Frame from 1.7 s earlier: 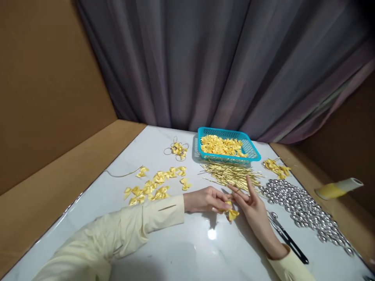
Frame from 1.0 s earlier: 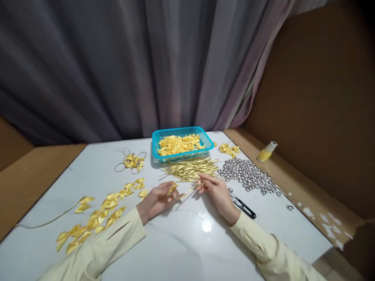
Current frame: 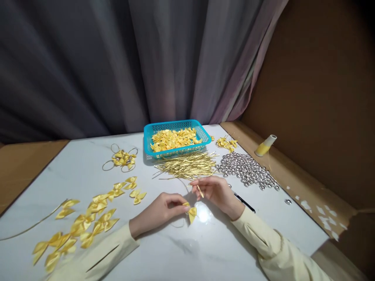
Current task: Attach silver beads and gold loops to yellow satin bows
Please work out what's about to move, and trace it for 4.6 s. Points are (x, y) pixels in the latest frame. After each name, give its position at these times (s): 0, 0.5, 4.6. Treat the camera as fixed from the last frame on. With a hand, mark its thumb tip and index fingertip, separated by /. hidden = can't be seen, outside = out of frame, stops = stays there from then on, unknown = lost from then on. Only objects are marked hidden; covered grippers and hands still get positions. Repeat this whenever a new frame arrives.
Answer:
yellow satin bow with silver bead: (191, 212) (182, 200) (182, 211)
thin gold cord: (200, 191) (192, 193) (134, 177)
left hand: (189, 207)/(190, 211) (189, 197)/(193, 196) (152, 181)/(157, 201)
right hand: (202, 182)/(193, 184) (199, 194)/(190, 187) (164, 185)/(146, 186)

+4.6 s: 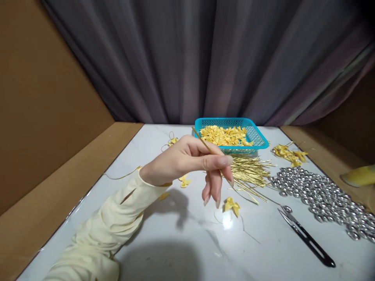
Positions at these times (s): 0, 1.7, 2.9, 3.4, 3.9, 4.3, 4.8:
thin gold cord: (212, 155) (213, 155) (220, 162) (205, 133) (203, 129) (222, 137) (217, 143)
left hand: (231, 163)/(236, 185) (230, 164)/(226, 184) (234, 163)/(230, 181) (219, 134)/(219, 151) (223, 130)/(230, 142) (223, 134)/(231, 142) (227, 136)/(235, 145)

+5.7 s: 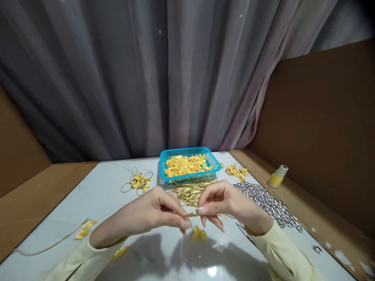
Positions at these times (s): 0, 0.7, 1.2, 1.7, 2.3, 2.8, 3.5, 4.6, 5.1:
yellow satin bow with silver bead: (199, 233) (199, 233) (199, 233) (199, 233) (199, 233) (199, 233) (199, 233) (207, 226) (211, 208)
thin gold cord: (192, 215) (196, 223) (193, 218) (195, 220) (195, 216) (196, 211) (193, 205) (213, 238) (221, 222)
left hand: (192, 223)/(190, 233) (196, 233)/(193, 244) (194, 226)/(190, 242) (194, 229)/(198, 232) (195, 222)/(190, 240) (195, 214)/(192, 231) (189, 205)/(186, 220) (211, 225)/(204, 231) (215, 217)/(213, 216)
right hand: (200, 209)/(201, 213) (200, 228)/(202, 228) (195, 225)/(198, 229) (202, 223)/(198, 229) (201, 217)/(199, 223) (203, 212)/(195, 207) (206, 214)/(195, 211) (216, 231)/(215, 229) (217, 215)/(218, 219)

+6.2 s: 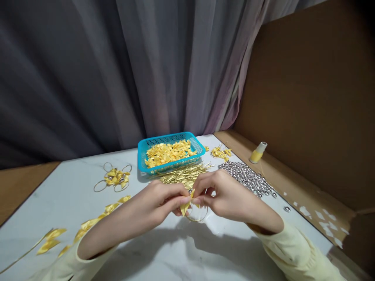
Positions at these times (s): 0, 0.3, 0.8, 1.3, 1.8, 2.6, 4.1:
left hand: (191, 198)/(189, 212) (193, 201)/(188, 213) (194, 201)/(193, 209) (195, 203)/(194, 212) (194, 205)/(193, 214) (188, 209)/(189, 220) (188, 205)/(188, 213)
right hand: (198, 200)/(194, 208) (199, 200)/(195, 208) (202, 198)/(198, 206) (199, 206)/(200, 194) (206, 204)/(198, 202) (196, 210)/(202, 208) (191, 202)/(195, 197)

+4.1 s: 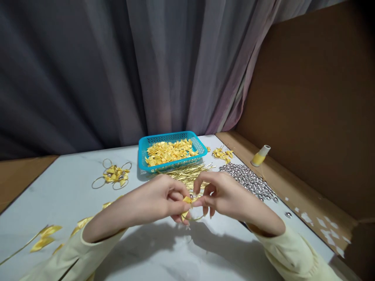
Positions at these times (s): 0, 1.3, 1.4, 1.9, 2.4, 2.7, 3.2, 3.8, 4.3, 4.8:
yellow satin bow with silver bead: (189, 203) (192, 213) (193, 213) (192, 217) (191, 218) (193, 214) (194, 213) (196, 212) (203, 218) (196, 214)
thin gold cord: (196, 215) (198, 222) (199, 223) (200, 227) (201, 229) (199, 228) (201, 230) (203, 227) (207, 228) (202, 222)
left hand: (191, 209)/(191, 216) (195, 219)/(194, 223) (195, 218)/(195, 222) (197, 223)/(196, 226) (193, 227)/(194, 228) (187, 204)/(174, 225) (195, 223)/(183, 242) (196, 213)/(191, 232) (201, 217)/(195, 228) (200, 208)/(198, 206)
right hand: (194, 205)/(198, 200) (197, 216)/(201, 216) (197, 217)/(202, 217) (200, 222)/(203, 222) (201, 224)/(206, 224) (201, 222)/(206, 222) (202, 223)/(208, 223) (203, 224)/(209, 225) (207, 226)/(212, 227) (204, 221)/(209, 218)

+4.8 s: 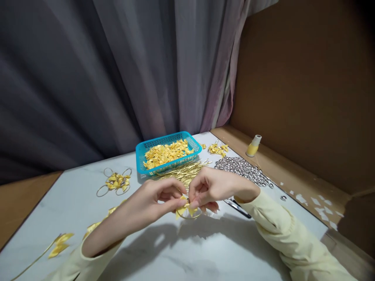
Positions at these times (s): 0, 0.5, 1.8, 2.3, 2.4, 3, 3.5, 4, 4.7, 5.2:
yellow satin bow with silver bead: (185, 207) (175, 216) (172, 205) (172, 204) (173, 204) (172, 204) (172, 205) (171, 204) (171, 195) (168, 193)
thin gold cord: (191, 213) (185, 223) (178, 212) (178, 211) (178, 212) (178, 212) (179, 212) (177, 211) (173, 211) hidden
left hand: (188, 202)/(188, 200) (181, 220)/(178, 216) (177, 206)/(176, 213) (176, 204)/(174, 214) (176, 204)/(174, 213) (176, 205)/(175, 213) (176, 206)/(175, 212) (175, 204)/(176, 211) (169, 202)/(174, 202) (165, 202)/(171, 201)
right hand: (193, 212)/(197, 209) (183, 218)/(186, 217) (179, 205)/(181, 206) (181, 203)/(182, 196) (183, 204)/(181, 201) (186, 202)/(179, 203) (186, 202)/(182, 206) (182, 200)/(181, 201) (171, 211)/(172, 213) (170, 205)/(166, 207)

